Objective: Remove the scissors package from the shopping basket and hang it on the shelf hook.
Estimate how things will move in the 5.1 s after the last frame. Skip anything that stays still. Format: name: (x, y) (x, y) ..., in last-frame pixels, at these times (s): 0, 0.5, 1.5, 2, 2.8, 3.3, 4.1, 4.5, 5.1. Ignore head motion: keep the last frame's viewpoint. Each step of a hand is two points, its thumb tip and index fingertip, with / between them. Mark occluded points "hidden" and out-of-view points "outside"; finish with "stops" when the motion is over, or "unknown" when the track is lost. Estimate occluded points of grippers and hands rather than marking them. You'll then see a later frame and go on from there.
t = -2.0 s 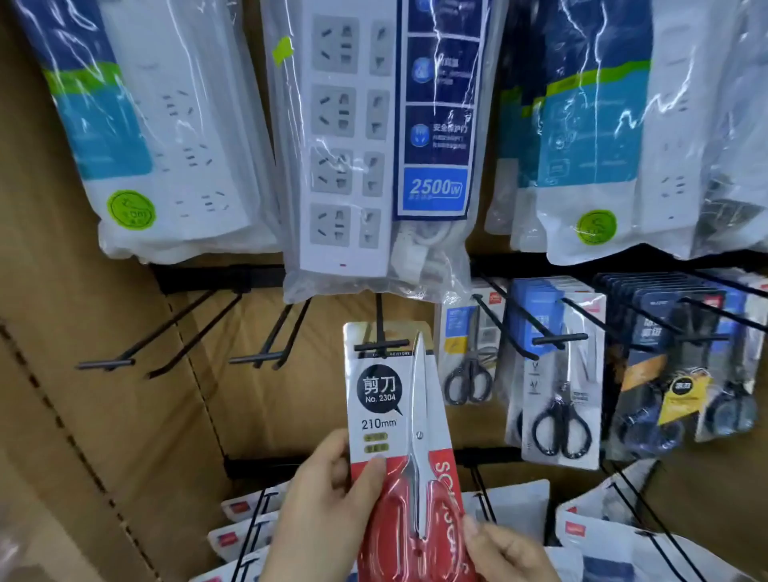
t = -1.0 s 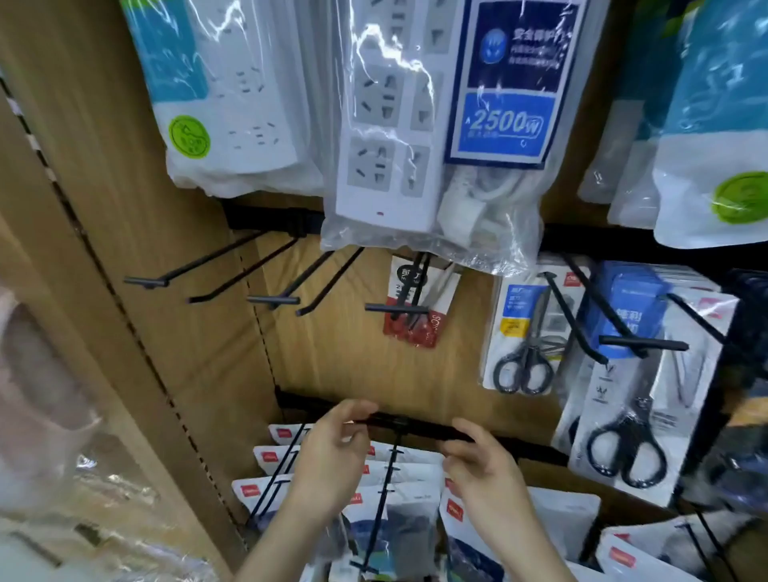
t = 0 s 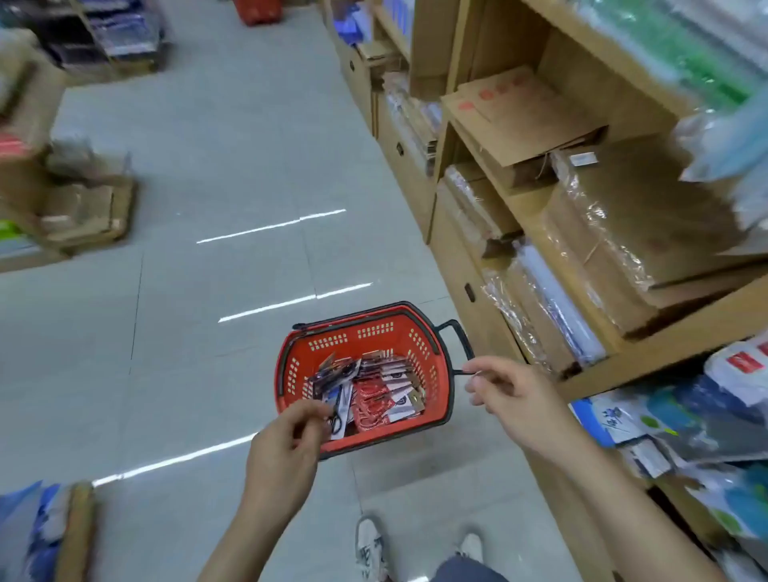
black scissors pack with blue-yellow label: hidden hidden hidden (383, 355) (373, 365) (370, 371) (372, 296) (377, 225) (462, 228)
black-handled scissors on red-white card: (382, 394) (382, 394) (382, 380) (396, 385) (389, 384) (386, 383) (394, 312) (430, 249) (550, 261)
left hand: (314, 425)/(338, 421) (312, 403)/(320, 399) (370, 387)/(369, 382) (371, 381)/(381, 354) (376, 386)/(374, 391) (381, 376)/(375, 387) (369, 311)/(374, 312) (375, 234)/(356, 236) (445, 228)/(464, 233)
right hand: (476, 384)/(458, 378) (395, 370)/(395, 359) (382, 380)/(402, 365) (398, 389)/(392, 377) (393, 385)/(388, 383) (380, 375)/(384, 377) (379, 314)/(395, 301) (415, 264)/(442, 240) (515, 274)/(687, 198)

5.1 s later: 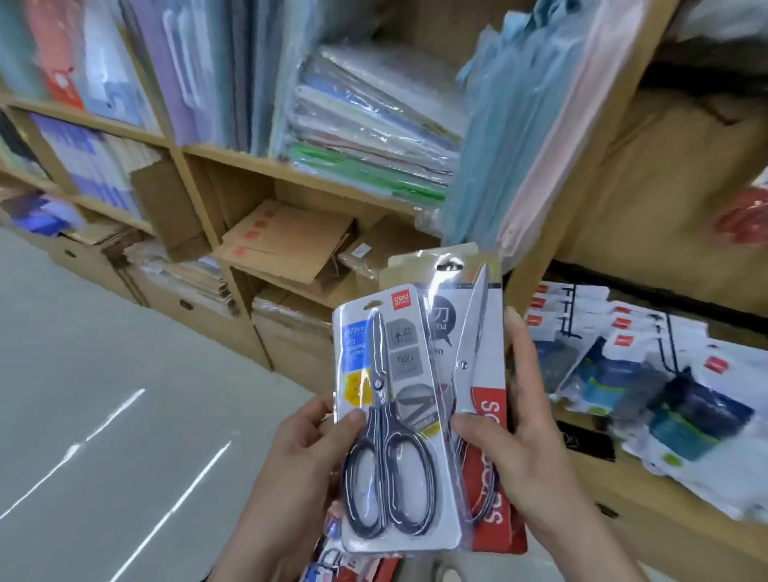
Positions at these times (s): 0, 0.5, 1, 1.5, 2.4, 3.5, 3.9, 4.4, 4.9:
black scissors pack with blue-yellow label: (391, 420) (761, 442) outside outside outside outside stops
black-handled scissors on red-white card: (462, 396) outside outside outside outside outside outside outside outside
left hand: (365, 419)/(376, 406) (743, 431)/(733, 400) outside outside outside outside outside outside outside
right hand: (446, 419)/(497, 311) outside outside outside outside outside outside outside outside

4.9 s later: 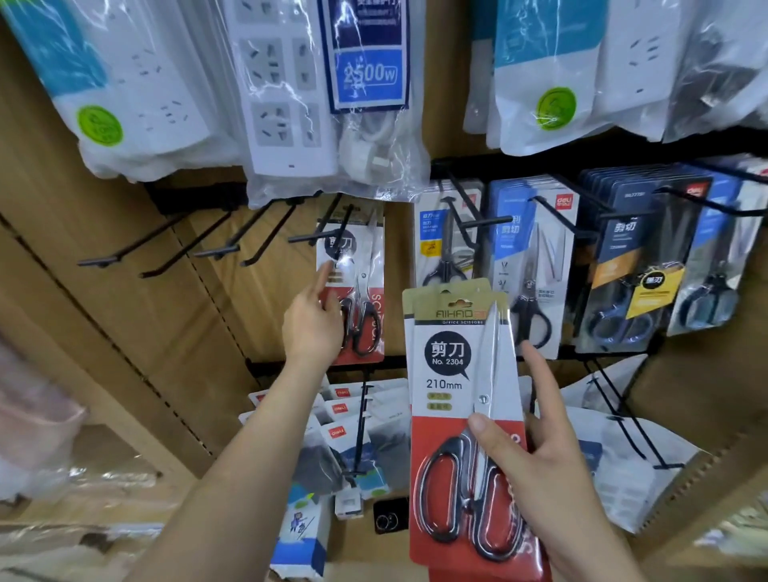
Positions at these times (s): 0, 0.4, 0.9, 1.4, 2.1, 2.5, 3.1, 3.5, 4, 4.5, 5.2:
black-handled scissors on red-white card: (352, 288) (354, 261) (354, 261) (354, 261) hidden hidden hidden hidden hidden hidden hidden
black-handled scissors on red-white card: (466, 426) (449, 418) (399, 422) (321, 390) (321, 341) (343, 279) (297, 250) (297, 250) (297, 250) hidden hidden
red-handled scissors on red-white card: hidden hidden (475, 414) (463, 409) (433, 416) (425, 398) (374, 394) (284, 442) (255, 477) (249, 495) (220, 467)
red-handled scissors on red-white card: hidden hidden hidden (459, 459) (419, 462) (407, 439) (368, 424) (378, 396) (279, 362) (245, 348) (312, 279)
left hand: (329, 286)/(326, 254) (384, 341)/(383, 330) (376, 400)/(386, 395) (298, 383)/(304, 364) (306, 328)/(305, 291) (327, 288)/(330, 242) (351, 360)/(358, 353) (281, 406)/(303, 376) (293, 409)/(303, 414) (285, 391)/(306, 412) (227, 415)/(242, 426)
right hand: (473, 424)/(521, 336) (453, 411)/(477, 350) (482, 395)/(480, 359) (483, 397)/(486, 358) (459, 409)/(456, 373) (449, 394)/(458, 379) (441, 372)/(426, 367) (457, 343)/(441, 334) (368, 304)/(353, 299) (349, 334)/(340, 323) (348, 308)/(374, 295)

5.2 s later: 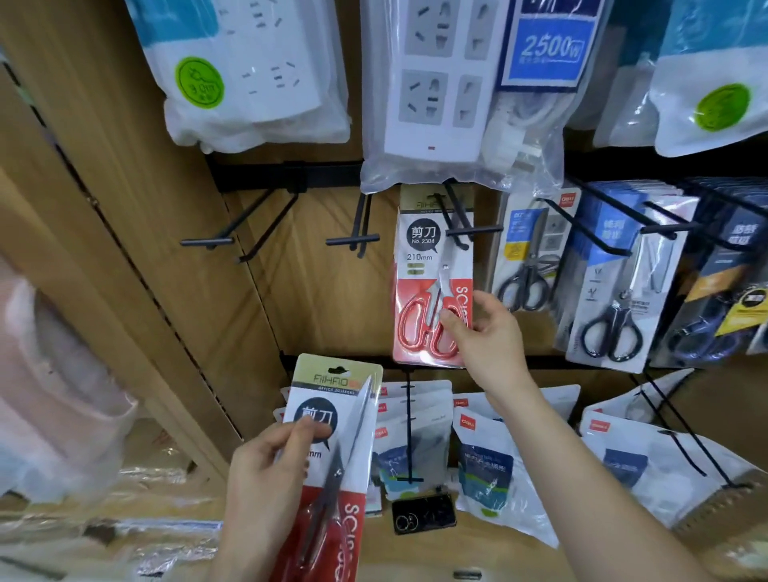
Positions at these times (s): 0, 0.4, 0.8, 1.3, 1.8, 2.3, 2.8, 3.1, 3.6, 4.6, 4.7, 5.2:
red-handled scissors on red-white card: (326, 480) (362, 460) (414, 409) (445, 378) (446, 362) (442, 319) (430, 276) (428, 251) stops
red-handled scissors on red-white card: (434, 276) (434, 240) (434, 240) (434, 240) (434, 240) hidden hidden hidden hidden hidden hidden hidden
left hand: (313, 418)/(334, 432) (339, 389)/(367, 408) (380, 361)/(411, 366) (431, 284)/(434, 269) (441, 238)/(442, 223) (419, 274)/(407, 274) (400, 290)/(406, 285) (376, 372)/(395, 364) outside outside outside outside
right hand: (438, 307)/(456, 294) (429, 437)/(413, 443) (458, 469)/(432, 477) (485, 449)/(454, 464) (489, 421)/(453, 439) (481, 377)/(460, 375) (466, 374)/(466, 344) (487, 395)/(474, 382) outside outside outside outside

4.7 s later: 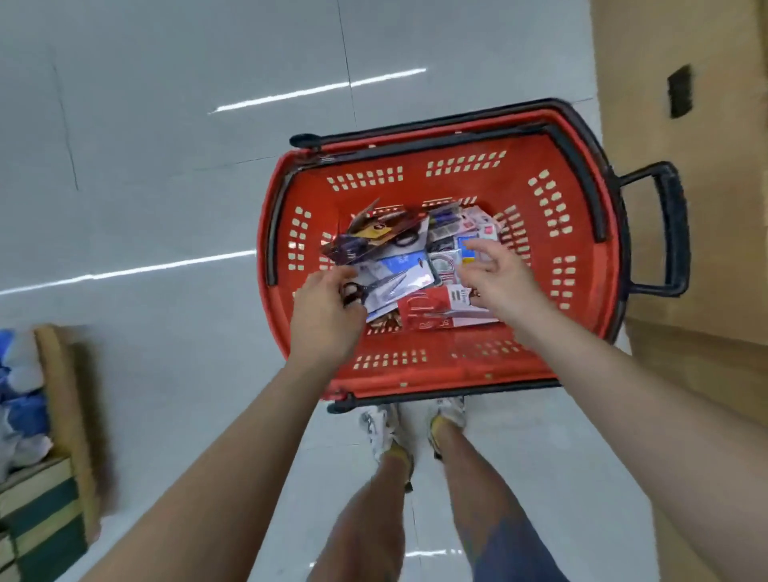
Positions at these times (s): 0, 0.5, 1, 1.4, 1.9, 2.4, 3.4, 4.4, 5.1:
black scissors on blue-white card: (390, 283) (390, 283) (390, 283) (390, 283) (388, 275) (376, 259) hidden hidden hidden
bunch of assorted scissors packs: (378, 234) (377, 226) (420, 239) (452, 244) (464, 252) (508, 229) hidden hidden hidden
left hand: (353, 307)/(356, 274) (370, 256)/(366, 225) (376, 262)/(362, 244) (355, 279)/(351, 253) (406, 291)/(393, 247) (380, 270)/(376, 253) unknown
right hand: (450, 267)/(456, 244) (364, 224)/(381, 212) (423, 243)/(436, 221) (459, 258)/(447, 241) (466, 258)/(471, 242) (519, 242)/(521, 232) unknown

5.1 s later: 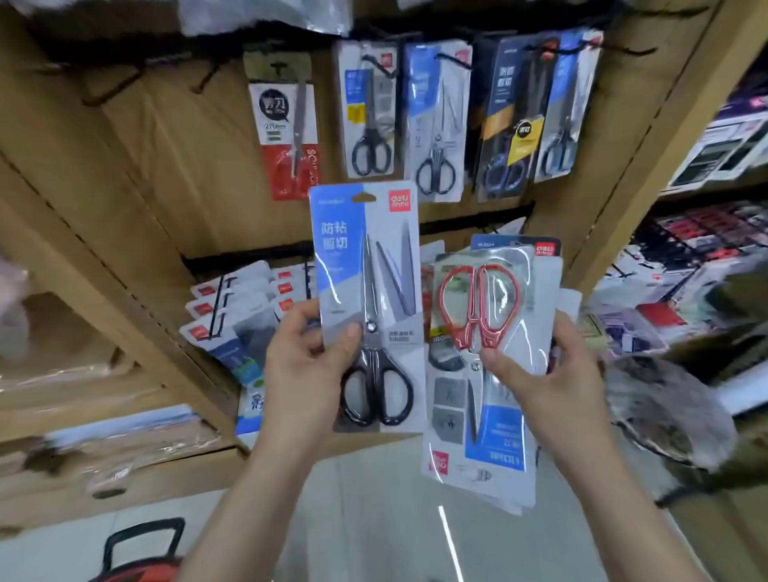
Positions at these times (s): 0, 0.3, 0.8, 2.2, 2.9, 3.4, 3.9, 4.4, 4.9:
black scissors on blue-white card: (367, 307) (419, 248) (385, 170) (458, 144) (449, 134) (448, 100) stops
red-handled scissors pack with blue HOME label: (482, 372) (517, 328) (465, 253) (566, 200) (565, 194) (560, 199) (527, 200) (454, 211) (415, 223)
bunch of assorted scissors packs: (526, 378) (547, 331) (484, 264) (567, 214) (569, 207) (569, 215) (532, 240) (522, 253) (478, 281)
left hand: (353, 327)/(346, 308) (403, 257)/(395, 238) (372, 182)/(364, 119) (442, 163)/(454, 108) (436, 143)/(430, 90) (512, 163)/(506, 136) (501, 200)/(490, 205) (431, 213)/(435, 216) (392, 234)/(398, 233)
right hand: (480, 350)/(507, 309) (518, 313)/(579, 240) (471, 235)/(465, 224) (566, 181)/(637, 113) (560, 182)/(627, 113) (554, 186)/(615, 123) (565, 173)/(580, 165) (520, 214)/(543, 180) (459, 243)/(454, 237)

